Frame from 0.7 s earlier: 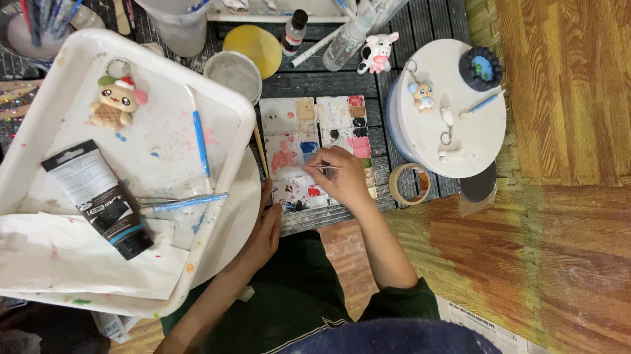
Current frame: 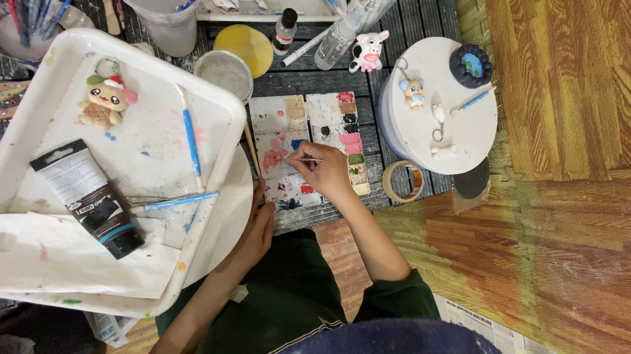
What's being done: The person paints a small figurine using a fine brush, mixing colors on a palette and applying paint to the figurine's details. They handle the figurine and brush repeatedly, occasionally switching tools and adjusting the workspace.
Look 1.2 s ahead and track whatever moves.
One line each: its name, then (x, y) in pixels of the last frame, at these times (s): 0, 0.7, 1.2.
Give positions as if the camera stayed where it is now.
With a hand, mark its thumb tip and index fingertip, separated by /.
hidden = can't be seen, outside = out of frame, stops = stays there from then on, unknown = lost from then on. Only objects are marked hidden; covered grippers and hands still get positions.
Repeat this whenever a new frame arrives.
fine paintbrush: (305, 159) (300, 155) (312, 141)
right hand: (287, 160)/(294, 159) (283, 160)/(295, 156) (291, 148)/(299, 145)

